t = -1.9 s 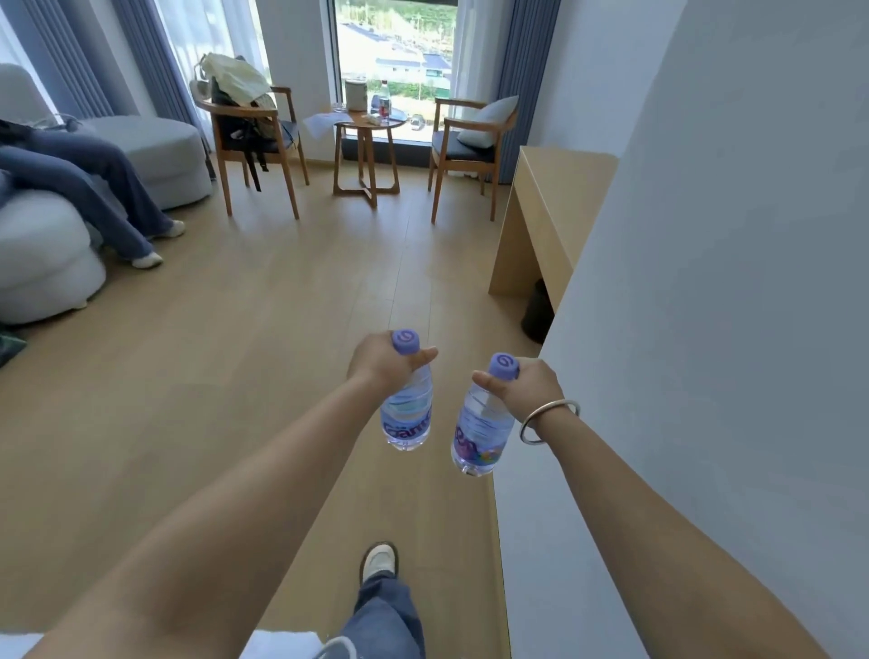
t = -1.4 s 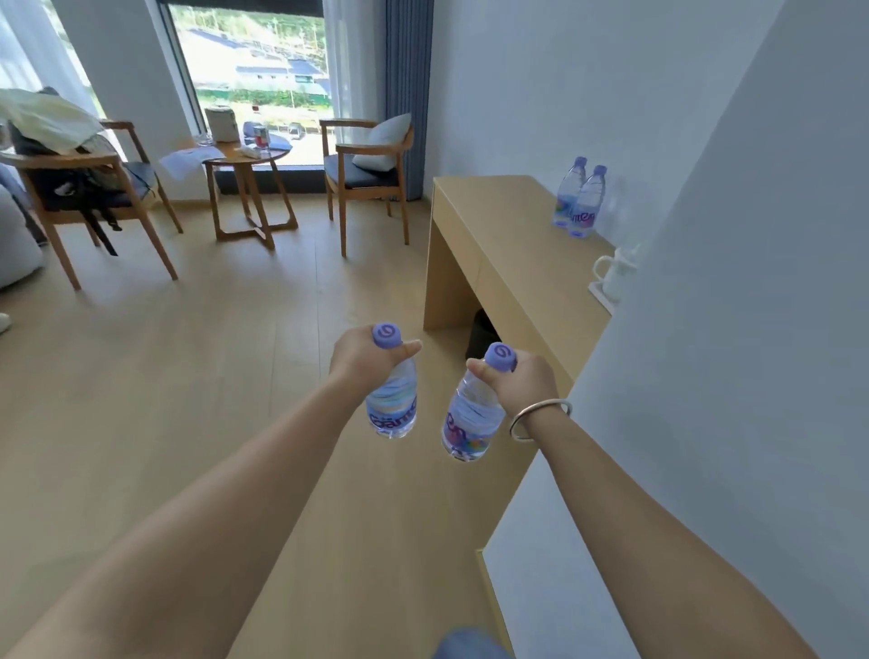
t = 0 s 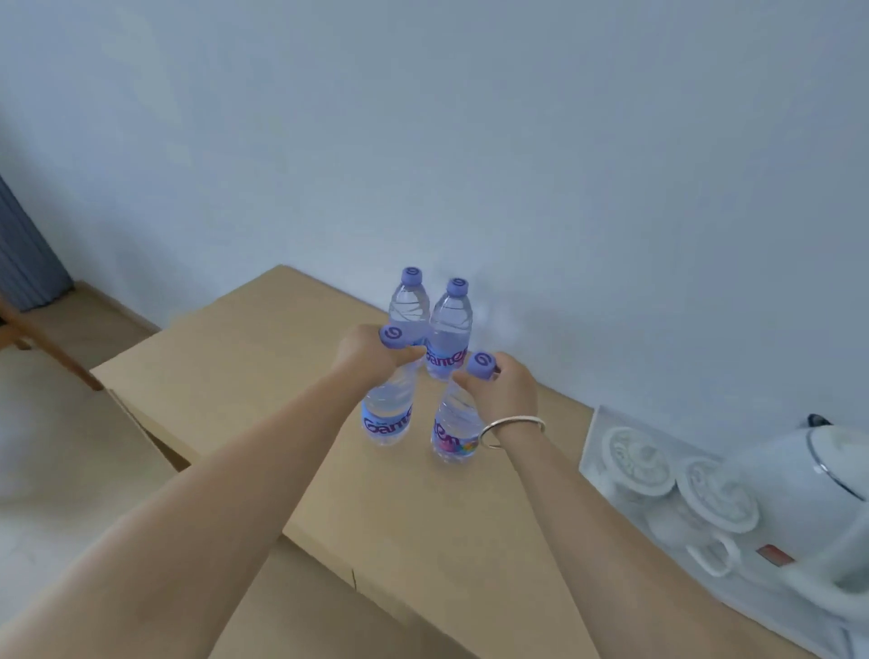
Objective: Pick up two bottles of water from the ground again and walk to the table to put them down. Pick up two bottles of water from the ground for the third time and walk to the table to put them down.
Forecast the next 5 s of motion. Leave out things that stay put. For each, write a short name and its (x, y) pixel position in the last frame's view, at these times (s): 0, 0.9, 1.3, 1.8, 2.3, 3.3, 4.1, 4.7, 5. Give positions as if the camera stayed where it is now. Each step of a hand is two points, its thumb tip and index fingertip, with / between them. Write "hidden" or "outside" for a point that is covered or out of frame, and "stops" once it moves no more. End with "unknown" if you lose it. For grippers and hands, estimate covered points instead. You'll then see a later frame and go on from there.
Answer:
water bottle with blue label: (388, 394) (421, 367) (417, 362) (417, 362) hidden hidden hidden hidden hidden
water bottle with colorful label: (462, 413) (468, 383) (469, 381) (469, 381) hidden hidden hidden hidden hidden
left hand: (419, 349)/(394, 355) (443, 339)/(419, 327) (436, 442)/(415, 439) outside unknown
right hand: (455, 371)/(477, 380) (461, 346)/(481, 350) (478, 407)/(503, 399) outside unknown

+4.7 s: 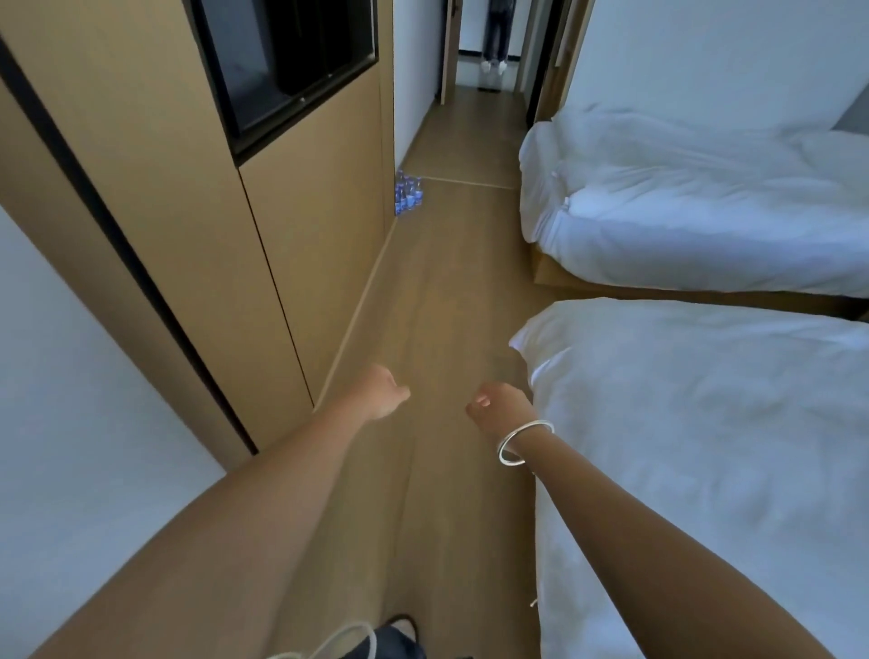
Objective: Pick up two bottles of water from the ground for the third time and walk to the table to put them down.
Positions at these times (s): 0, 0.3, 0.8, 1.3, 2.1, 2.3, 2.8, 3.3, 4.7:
left hand: (405, 390)/(392, 397) (412, 326)/(401, 328) (455, 224)/(448, 225) (459, 177)/(456, 175) (452, 136)/(451, 133) (457, 128)/(455, 122) (450, 113)/(449, 110) (434, 99)/(433, 106) (417, 185)/(408, 190)
right hand: (474, 405)/(474, 407) (466, 335)/(466, 338) (498, 229)/(497, 233) (492, 181)/(492, 186) (480, 141)/(480, 145) (483, 130)/(482, 134) (473, 114)/(474, 118) (455, 99)/(456, 105) (423, 178)/(422, 177)

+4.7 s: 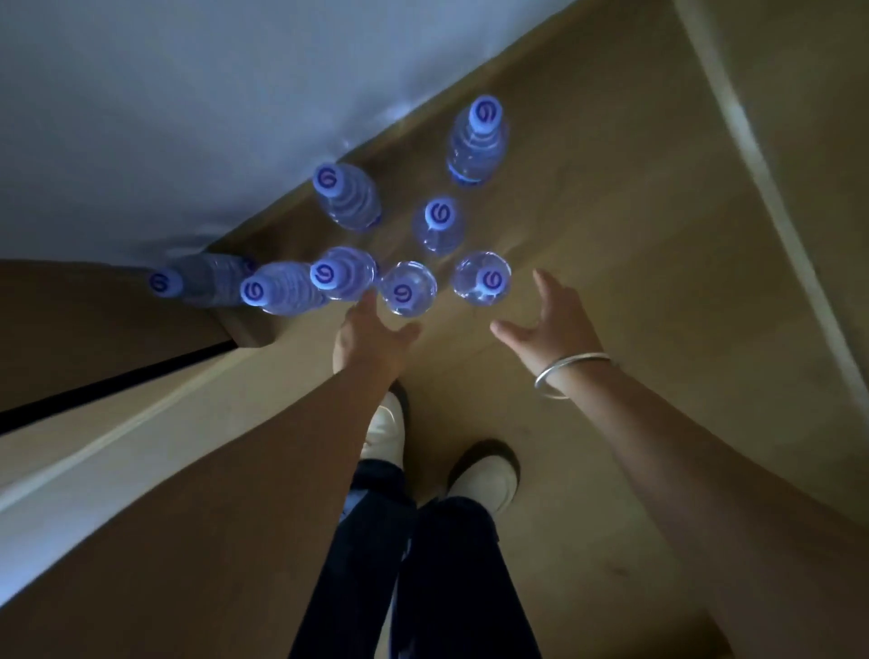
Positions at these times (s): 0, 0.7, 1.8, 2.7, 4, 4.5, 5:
water bottle with blue label: (407, 288) (406, 318) hidden hidden hidden hidden hidden
water bottle with blue label: (482, 279) (475, 320) hidden hidden hidden hidden hidden
right hand: (488, 323)/(535, 267) (468, 331)/(474, 286) unknown

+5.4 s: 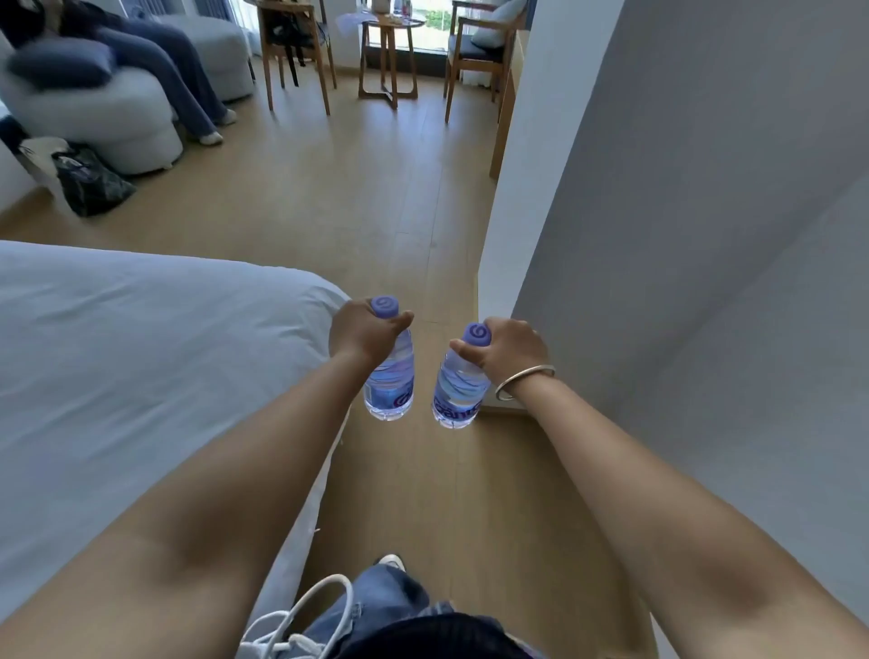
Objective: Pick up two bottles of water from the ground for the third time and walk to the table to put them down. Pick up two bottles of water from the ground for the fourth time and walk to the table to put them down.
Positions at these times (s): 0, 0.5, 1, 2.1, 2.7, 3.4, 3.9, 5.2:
water bottle with blue label: (388, 365) (383, 244) (403, 146) (446, 49) (510, 22) (558, 13) (571, 24) hidden
water bottle with blue label: (462, 380) (436, 245) (440, 141) (467, 49) (527, 26) (565, 22) (568, 24) hidden
left hand: (411, 307)/(395, 323) (401, 202)/(390, 215) (412, 118)/(400, 122) (461, 33)/(448, 33) (527, 5)/(517, 8) (578, 2)/outside (589, 13)/(580, 15) (492, 57)/(493, 53)
right hand: (450, 335)/(490, 349) (429, 211)/(459, 218) (434, 114)/(457, 123) (471, 32)/(482, 36) (535, 13)/(541, 17) (577, 9)/(578, 16) (579, 13)/(582, 17) (473, 60)/(470, 67)

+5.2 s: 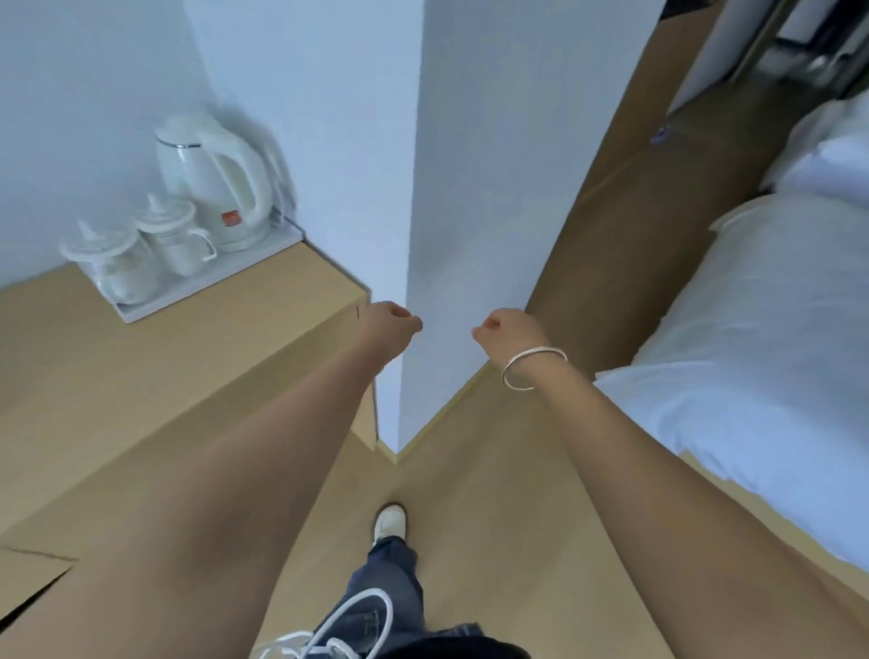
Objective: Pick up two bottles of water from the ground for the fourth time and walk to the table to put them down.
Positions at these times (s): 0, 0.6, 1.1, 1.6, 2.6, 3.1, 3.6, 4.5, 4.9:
left hand: (415, 325)/(409, 325) (593, 253)/(590, 255) (632, 224)/(628, 225) (693, 186)/(686, 188) (715, 122)/(713, 120) (750, 101)/(746, 102) (752, 90)/(750, 90) (754, 57)/(751, 58) (756, 49)/(749, 54)
right hand: (478, 329)/(481, 338) (649, 275)/(647, 283) (667, 246)/(663, 253) (728, 204)/(724, 212) (746, 134)/(742, 142) (781, 110)/(777, 114) (776, 94)/(772, 98) (773, 63)/(770, 67) (776, 55)/(774, 59)

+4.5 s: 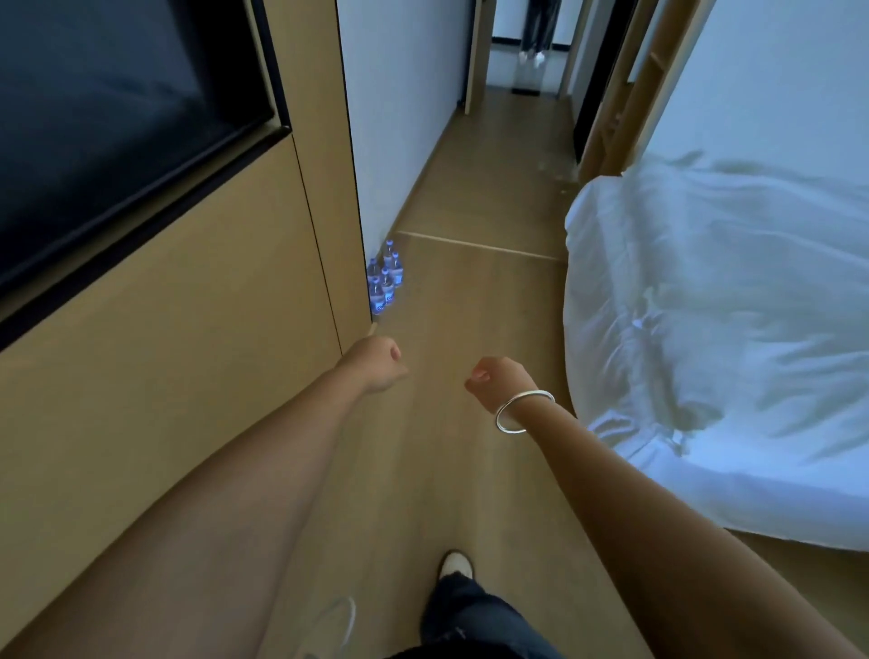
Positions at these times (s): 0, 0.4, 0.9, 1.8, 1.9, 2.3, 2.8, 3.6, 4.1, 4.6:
water bottle with blue label: (396, 272) (396, 272) (396, 272) (396, 272) (396, 272) (396, 272) (396, 272) (396, 272) (394, 271) (409, 259)
water bottle with blue label: (390, 254) (390, 254) (390, 254) (390, 254) (390, 254) (390, 254) (390, 254) (390, 254) (390, 255) (407, 238)
left hand: (405, 368)/(399, 365) (418, 270)/(410, 276) (420, 191)/(416, 197) (439, 150)/(439, 140) (434, 149)/(435, 149) (413, 170)/(407, 177) (415, 181)/(408, 190) (417, 248)/(410, 260) (397, 255)/(386, 269) (405, 244)/(402, 258)
right hand: (472, 380)/(470, 383) (476, 274)/(475, 278) (465, 193)/(464, 199) (463, 137)/(468, 135) (457, 139)/(461, 140) (430, 150)/(434, 155) (424, 159)/(427, 165) (408, 235)/(401, 236) (394, 254)/(379, 254) (410, 235)/(399, 239)

